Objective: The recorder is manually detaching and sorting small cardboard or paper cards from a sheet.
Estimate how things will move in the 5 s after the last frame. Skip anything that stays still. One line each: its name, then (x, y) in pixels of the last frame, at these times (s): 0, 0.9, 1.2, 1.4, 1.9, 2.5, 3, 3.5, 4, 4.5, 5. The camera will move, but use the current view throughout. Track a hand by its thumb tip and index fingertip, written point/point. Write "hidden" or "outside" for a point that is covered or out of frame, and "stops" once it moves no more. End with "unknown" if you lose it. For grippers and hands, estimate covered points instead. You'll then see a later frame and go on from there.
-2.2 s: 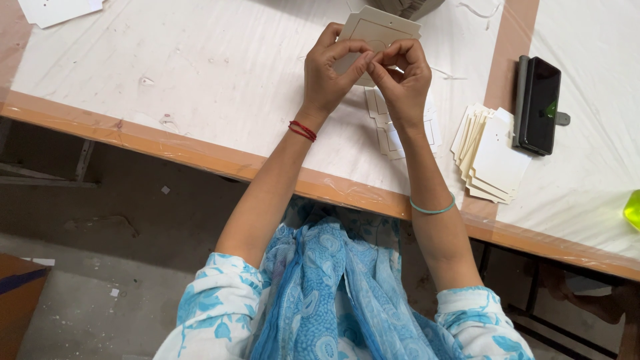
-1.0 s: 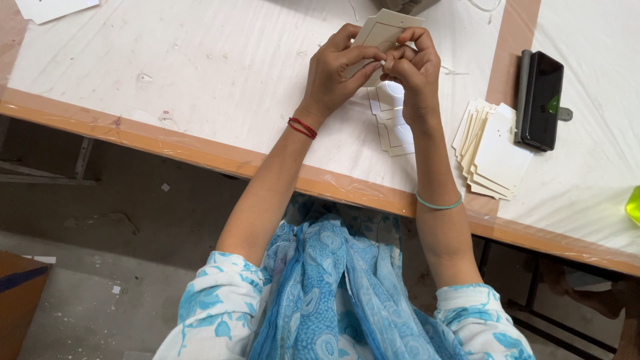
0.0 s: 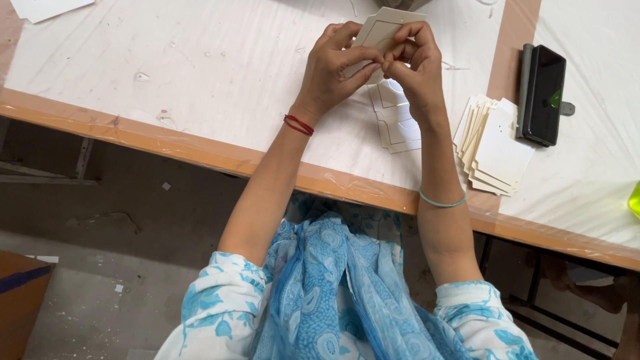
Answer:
cream die-cut card with gold outline: (383, 45) (380, 42) (380, 42) (381, 43) (395, 62) (392, 62) (390, 55) (367, 75) stops
thin white twist tie: (382, 65) (374, 52) (378, 52) (380, 50) (411, 41) (407, 42) (405, 40) (383, 53) stops
left hand: (379, 71)/(379, 61) (371, 54)/(372, 49) (373, 56)/(374, 48) (375, 56)/(375, 48) (390, 80)/(393, 31) (395, 86)/(400, 35) (386, 78)/(402, 38) (374, 58)/(383, 44) (371, 49)/(375, 50) (369, 45)/(373, 47) (373, 53)/(378, 50)
right hand: (388, 63)/(399, 39) (376, 56)/(379, 51) (380, 55)/(385, 54) (383, 54)/(390, 53) (412, 46)/(438, 48) (409, 49)/(431, 51) (404, 45)/(427, 46) (382, 57)/(407, 50) (373, 60)/(400, 47) (378, 57)/(405, 44) (381, 56)/(414, 41)

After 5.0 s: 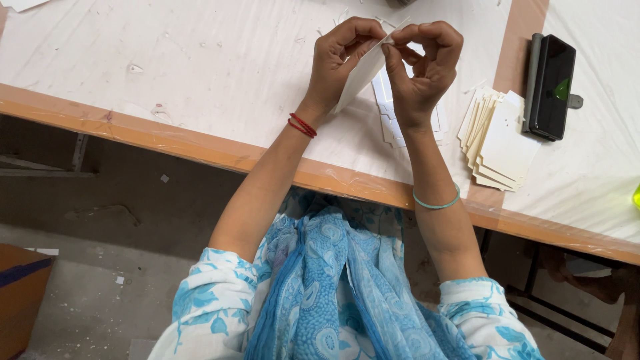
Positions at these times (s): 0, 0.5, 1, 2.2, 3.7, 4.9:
cream die-cut card with gold outline: (367, 68) (375, 68) (383, 46) (479, 108) (508, 131) (508, 131)
cream die-cut card with gold outline: (402, 80) (402, 80) (402, 80) (402, 80) (415, 76) outside
thin white twist tie: (387, 41) (386, 41) hidden (526, 85) (537, 123) hidden
left hand: (378, 42)/(383, 39) (378, 46)/(380, 42) (360, 42)/(383, 29) (470, 103)/(489, 39) (401, 106)/(392, 40) outside
right hand: (386, 45)/(421, 30) (385, 47)/(417, 36) (376, 62)/(421, 28) (549, 107)/(619, 94) (448, 88)/(480, 61) (367, 35)/(361, 25)

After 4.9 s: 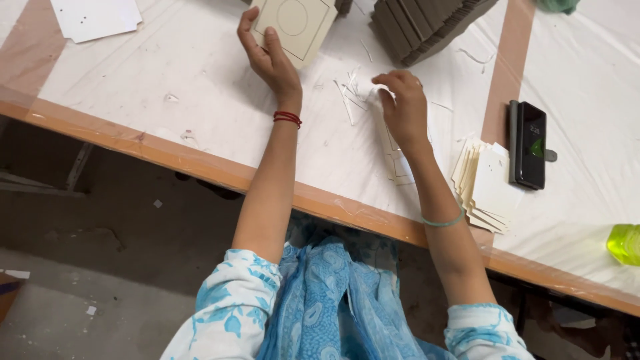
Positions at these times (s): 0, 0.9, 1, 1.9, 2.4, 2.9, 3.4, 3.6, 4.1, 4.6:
cream die-cut card with gold outline: (293, 20) (326, 36) (330, 37) (339, 44) (372, 57) (373, 63) (375, 65) (375, 65) (376, 71) (376, 72)
thin white twist tie: hidden (375, 71) (372, 72) (389, 57) (372, 73) (371, 78) (367, 83) (370, 82) (371, 80) (374, 76)
left hand: (268, 31)/(256, 11) (297, 28)/(309, 22) (305, 31)/(317, 28) (320, 38)/(334, 32) (367, 61)/(364, 57) (367, 59)/(365, 62) (370, 60)/(367, 63) (370, 59)/(367, 64) (373, 65)/(369, 68) (374, 69)/(370, 68)
right hand: (381, 91)/(376, 83) (379, 74)/(382, 70) (376, 77)/(382, 65) (391, 68)/(407, 50) (372, 74)/(389, 59) (372, 79)/(368, 70) (371, 79)/(367, 75) (368, 78)/(368, 74) (369, 80)/(372, 80) (374, 77)/(397, 63)

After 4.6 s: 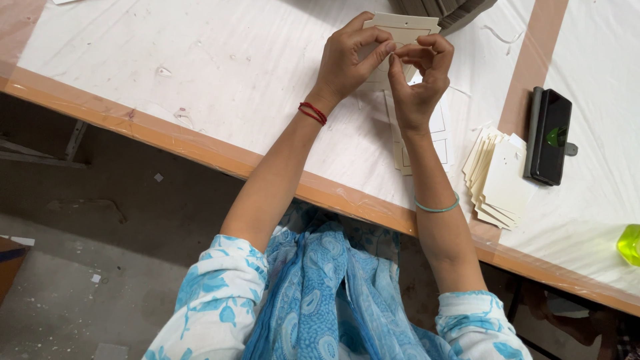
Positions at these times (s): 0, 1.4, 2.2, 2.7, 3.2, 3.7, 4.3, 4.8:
thin white twist tie: (392, 54) (395, 50) (399, 52) (399, 52) (399, 53) (399, 52) (403, 61) (405, 62)
left hand: (392, 46)/(388, 46) (398, 47)/(393, 50) (395, 48)/(392, 48) (395, 48)/(392, 48) (395, 45)/(395, 46) (397, 51)/(393, 50) (400, 62)/(399, 53) (403, 64)/(402, 57)
right hand: (392, 55)/(418, 41) (395, 50)/(424, 37) (403, 56)/(426, 40) (405, 54)/(431, 38) (407, 54)/(427, 43) (401, 53)/(419, 43) (414, 61)/(433, 37) (411, 60)/(433, 31)

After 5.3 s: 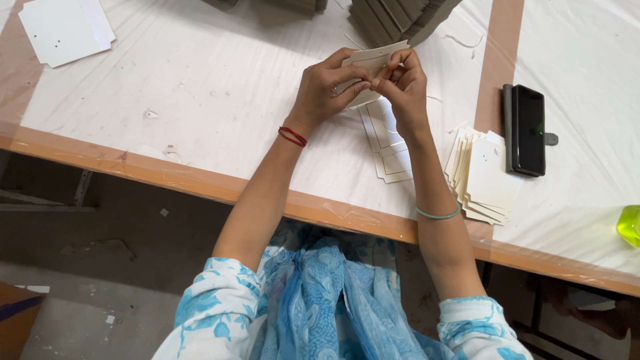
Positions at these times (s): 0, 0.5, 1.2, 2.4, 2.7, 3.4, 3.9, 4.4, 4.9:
cream die-cut card with gold outline: (373, 74) (386, 88) (399, 212) (443, 224) (442, 224) (439, 228) (418, 229) (412, 222) (408, 225)
thin white twist tie: (371, 83) (379, 131) (395, 221) (428, 221) (427, 224) (422, 221) (407, 227) (402, 220) (400, 215)
left hand: (368, 85)/(366, 78) (374, 101)/(375, 88) (386, 222)/(390, 218) (413, 236)/(429, 203) (410, 235)/(434, 207) (416, 243)/(439, 210) (400, 228)/(401, 220) (399, 210)/(399, 211) (393, 210)/(397, 207)
right hand: (376, 80)/(392, 64) (377, 108)/(382, 96) (394, 222)/(407, 215) (425, 225)/(469, 238) (422, 225)/(466, 235) (418, 223)/(464, 232) (404, 236)/(448, 231) (399, 222)/(417, 220) (403, 221)/(413, 218)

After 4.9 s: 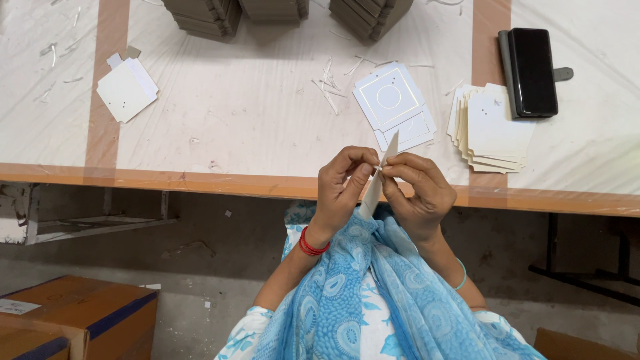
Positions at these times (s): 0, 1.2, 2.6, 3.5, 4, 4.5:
cream die-cut card with gold outline: (499, 123) (499, 123) (495, 105) (490, 98) stops
cream die-cut card with gold outline: (379, 174) (402, 160) (502, 104) (490, 98) stops
cream die-cut card with gold outline: (389, 97) (389, 97) (389, 97) (389, 97) (376, 80) (381, 78)
black smartphone in grey flip case: (531, 73) (531, 73) (543, 45) (520, 50) stops
thin white twist tie: (377, 168) hidden (506, 79) (486, 80) (475, 80) (475, 80)
left hand: (368, 165)/(374, 162) (391, 177)/(410, 147) (477, 116)/(482, 93) (380, 102)/(350, 62) (378, 106)/(352, 63) (374, 96)/(355, 58)
right hand: (383, 173)/(388, 167) (419, 172)/(413, 145) (538, 84)/(559, 74) (403, 94)/(424, 65) (382, 98)/(406, 67) (404, 75)/(416, 66)

